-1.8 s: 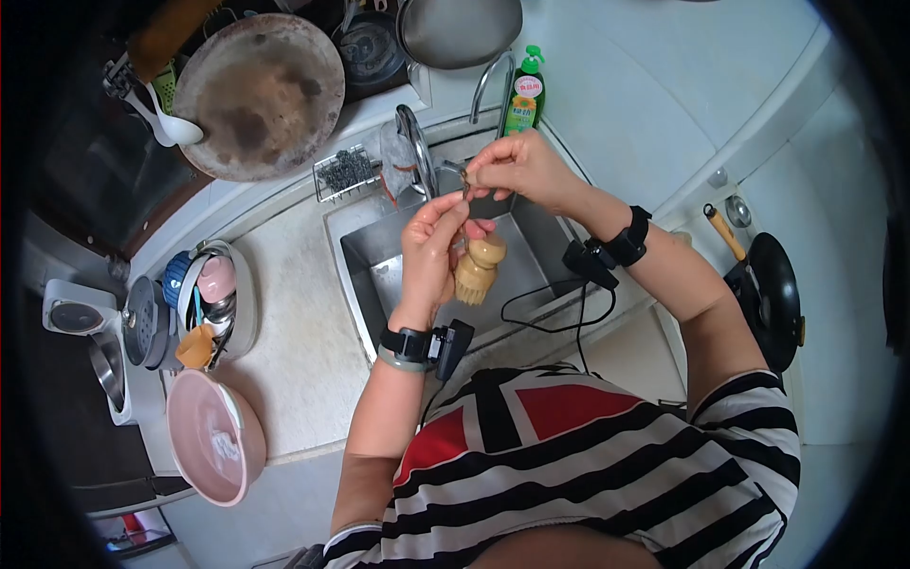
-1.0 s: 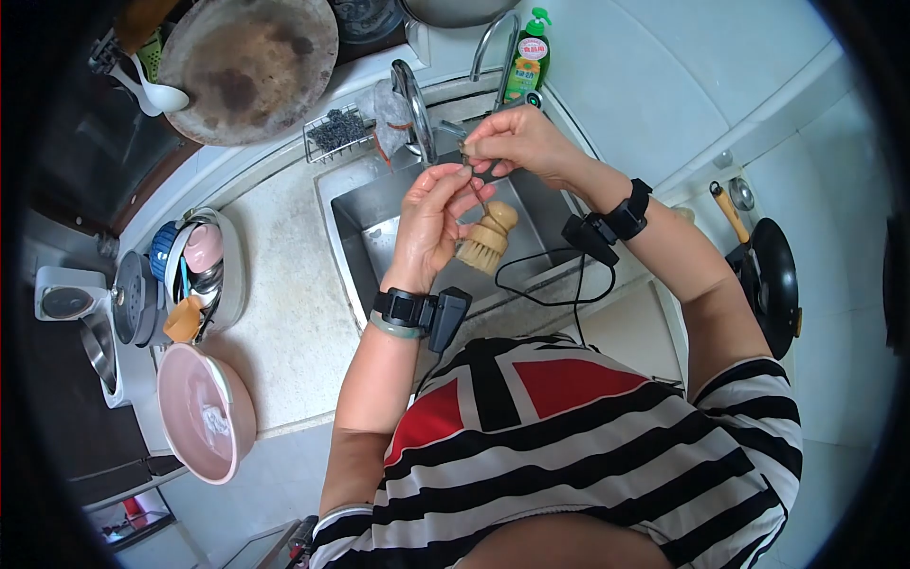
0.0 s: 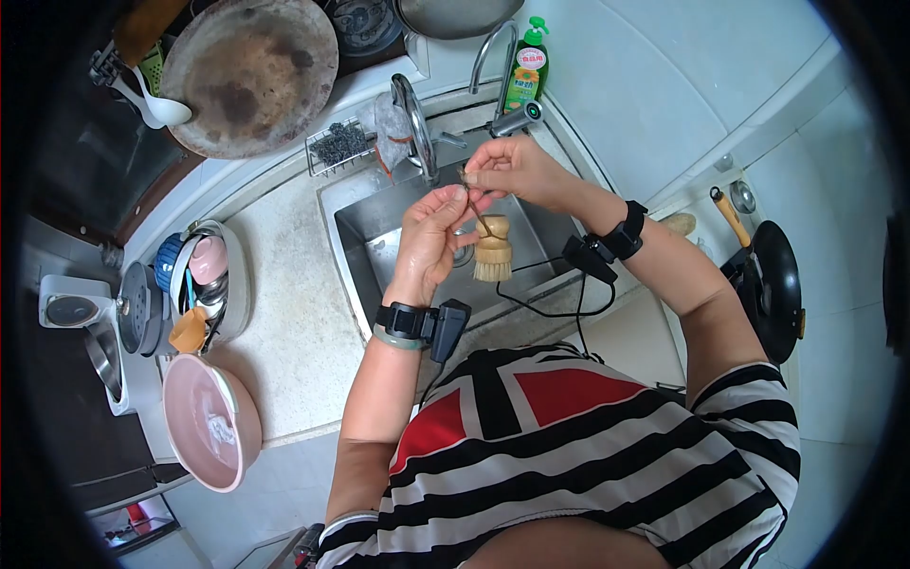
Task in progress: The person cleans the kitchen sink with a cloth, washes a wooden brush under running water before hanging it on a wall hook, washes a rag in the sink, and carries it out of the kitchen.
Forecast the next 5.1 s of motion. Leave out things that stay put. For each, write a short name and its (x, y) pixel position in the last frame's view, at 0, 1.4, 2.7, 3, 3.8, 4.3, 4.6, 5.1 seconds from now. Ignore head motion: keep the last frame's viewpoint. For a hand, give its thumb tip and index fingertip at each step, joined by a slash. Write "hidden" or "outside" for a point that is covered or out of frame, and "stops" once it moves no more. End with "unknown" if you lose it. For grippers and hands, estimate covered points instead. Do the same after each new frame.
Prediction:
wooden dish brush: (492, 248) (481, 251) (476, 223) (462, 233) (462, 233) (491, 210) (492, 206) (456, 191)
left hand: (462, 190)/(470, 187) (455, 186)/(467, 187) (463, 191)/(462, 191) (455, 186)/(454, 187) (458, 189)/(462, 194) (479, 186)/(470, 167) (489, 192)/(489, 173) (482, 201)/(467, 194)
right hand: (474, 182)/(468, 175) (476, 189)/(459, 158) (474, 199)/(454, 159) (484, 183)/(461, 145) (478, 192)/(459, 159) (469, 173)/(460, 154) (467, 159)/(456, 142) (478, 155)/(465, 136)

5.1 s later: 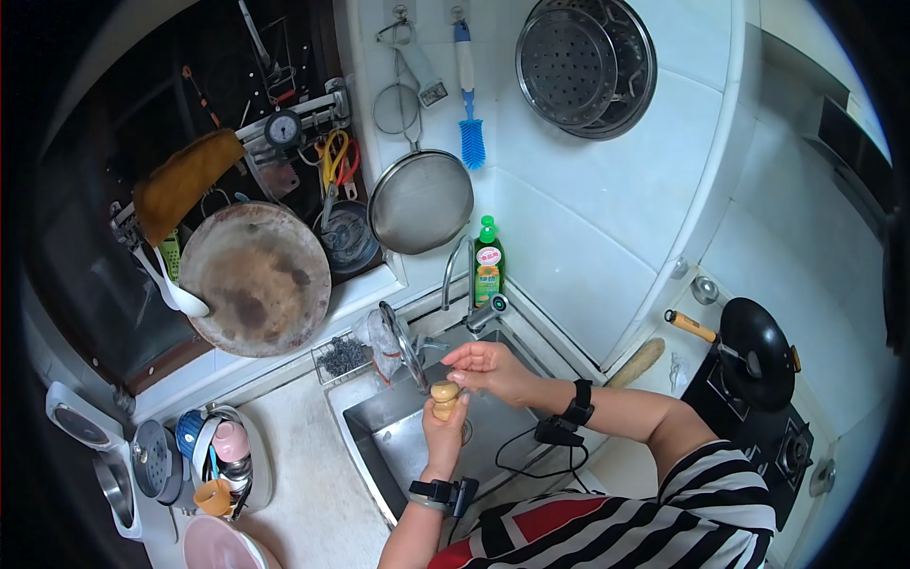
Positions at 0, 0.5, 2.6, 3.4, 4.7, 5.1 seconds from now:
wooden dish brush: (445, 400) (446, 357) hidden hidden hidden hidden
long tan loofah: (636, 364) (636, 364) (636, 364) (636, 364) (580, 423) (406, 448)
right hand: (456, 376)/(444, 361) (460, 325)/(446, 282) unknown

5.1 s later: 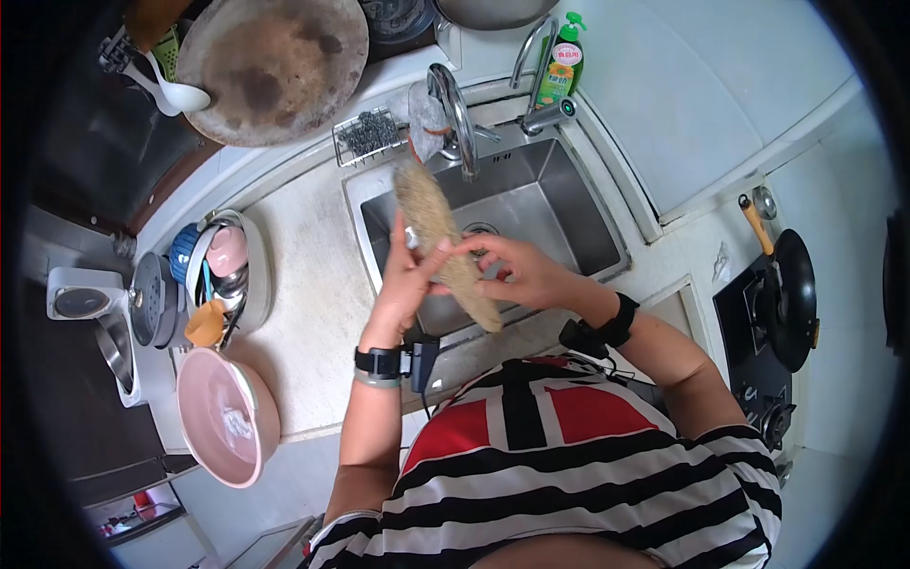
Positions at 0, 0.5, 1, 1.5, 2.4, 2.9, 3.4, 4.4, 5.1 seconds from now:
long tan loofah: (444, 245) (353, 76) (363, 92) (369, 109) (342, 126) stops
white cloth with orange trim: (425, 119) (425, 119) (425, 119) (425, 119) (417, 101) (419, 65) (479, 91) (413, 20) (448, 108)
left hand: (446, 240)/(411, 214) (365, 105)/(335, 79) (374, 111)/(344, 106) (363, 122)/(357, 134) (425, 98)/(407, 100) (420, 40)/(430, 26) outside (383, 42)/(383, 21) (410, 293)/(401, 288)
right hand: (485, 294)/(466, 257) (544, 301)/(535, 282) (580, 287)/(573, 271) (569, 283)/(561, 269) (573, 270)/(564, 256) (571, 276)/(562, 262) (603, 177)/(605, 128) (546, 38)/(550, 28) (724, 256)/(733, 254)

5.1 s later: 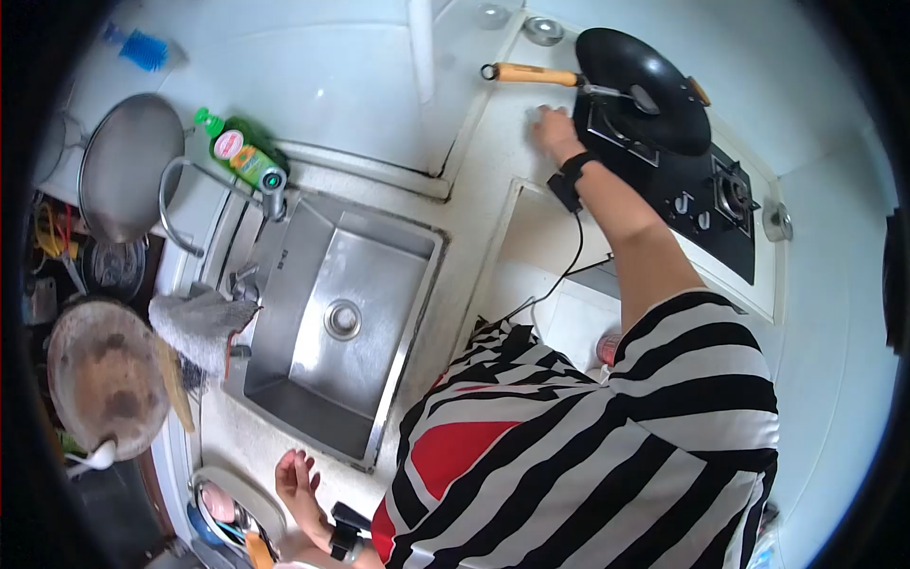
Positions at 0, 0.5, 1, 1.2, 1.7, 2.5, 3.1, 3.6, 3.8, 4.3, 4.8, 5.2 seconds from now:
crumpled white wipe: (536, 117) (486, 153) (390, 346) (342, 444) (351, 507) (317, 564) stops
left hand: (297, 458)/(294, 454) (345, 447)/(339, 440) (348, 476)/(348, 467) (326, 515)/(324, 492) (336, 560)/(342, 547) outside (558, 540)/(564, 536) (566, 510)/(573, 500) (571, 505)/(578, 496) (577, 501)/(583, 499) (535, 534)/(540, 534) (538, 445)/(540, 440)
right hand: (531, 129)/(539, 117) (494, 167)/(494, 162) (394, 357)/(379, 355) (347, 474)/(325, 470) (357, 535)/(342, 542) (374, 544)/(368, 543) outside/(332, 566) outside outside (465, 544)/(467, 539) (500, 497)/(501, 495) (503, 474)/(504, 470)

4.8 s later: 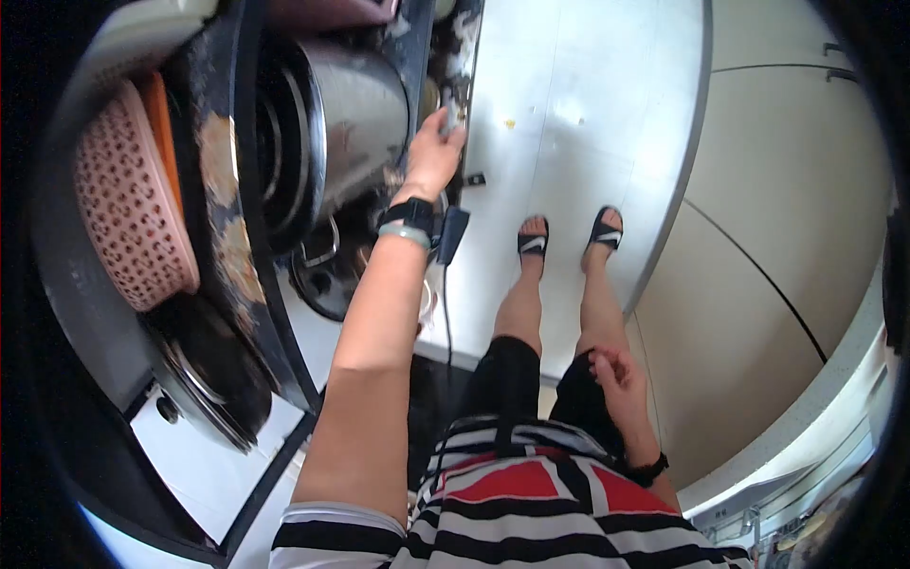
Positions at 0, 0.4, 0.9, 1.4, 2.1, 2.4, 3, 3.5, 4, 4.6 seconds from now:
dark grey-green rag: hidden hidden hidden (452, 136) (684, 420) (703, 562) (712, 560) (717, 523) (728, 512) (723, 518)
left hand: (465, 136)/(447, 117) (508, 282)/(502, 274) (463, 139)/(441, 139) (464, 143)/(457, 147) (683, 437)/(680, 413) outside/(706, 550) (728, 561)/(729, 554) (738, 521)/(735, 515) (747, 508)/(736, 503) (728, 528)/(719, 521)
right hand: (598, 360)/(594, 351) (584, 342)/(580, 335) (582, 308)/(579, 303) (586, 296)/(582, 292) (683, 421)/(699, 397) outside/(698, 556) (717, 565)/(718, 549) (718, 547)/(722, 530) (734, 520)/(731, 513) (734, 516)/(733, 508)

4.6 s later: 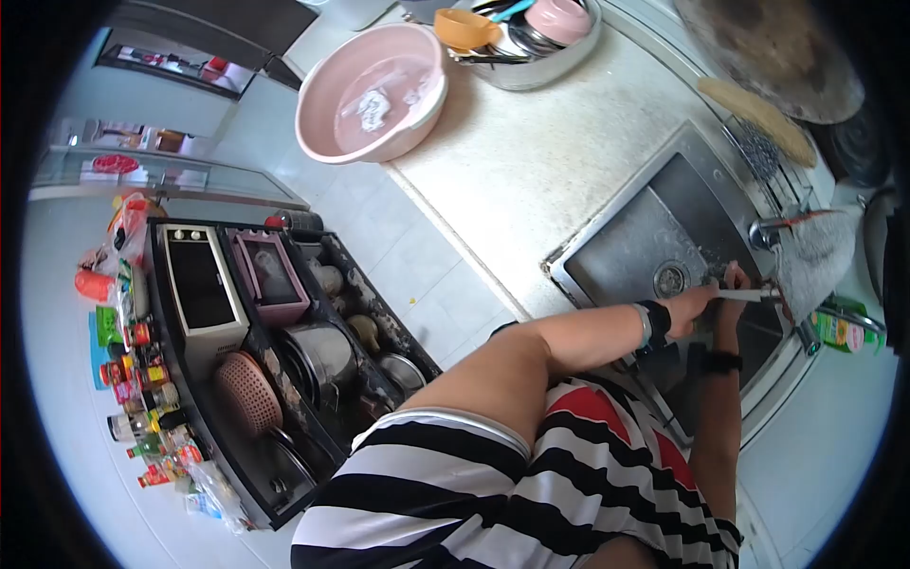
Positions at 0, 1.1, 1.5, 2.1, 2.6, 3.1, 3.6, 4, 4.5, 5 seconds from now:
dark grey-green rag: (715, 286) (712, 300) (716, 300) (718, 283) (702, 301) (709, 289) (713, 315) (704, 318) (661, 309) (367, 281)
left hand: (714, 282)/(715, 293) (728, 264)/(727, 276) (712, 329)/(710, 315) (722, 304)/(725, 295) (712, 317)/(706, 310) (717, 313)/(714, 305) (695, 348)/(718, 332) (692, 349)/(709, 341) (673, 319)/(654, 325) (338, 263)/(349, 262)
right hand: (731, 266)/(726, 268) (747, 268)/(727, 261) (744, 266)/(717, 270) (751, 269)/(737, 258) (724, 271)/(716, 272) (762, 293)/(788, 276) (728, 307)/(746, 288) (705, 311)/(715, 288) (695, 298)/(694, 293) (409, 310)/(393, 279)

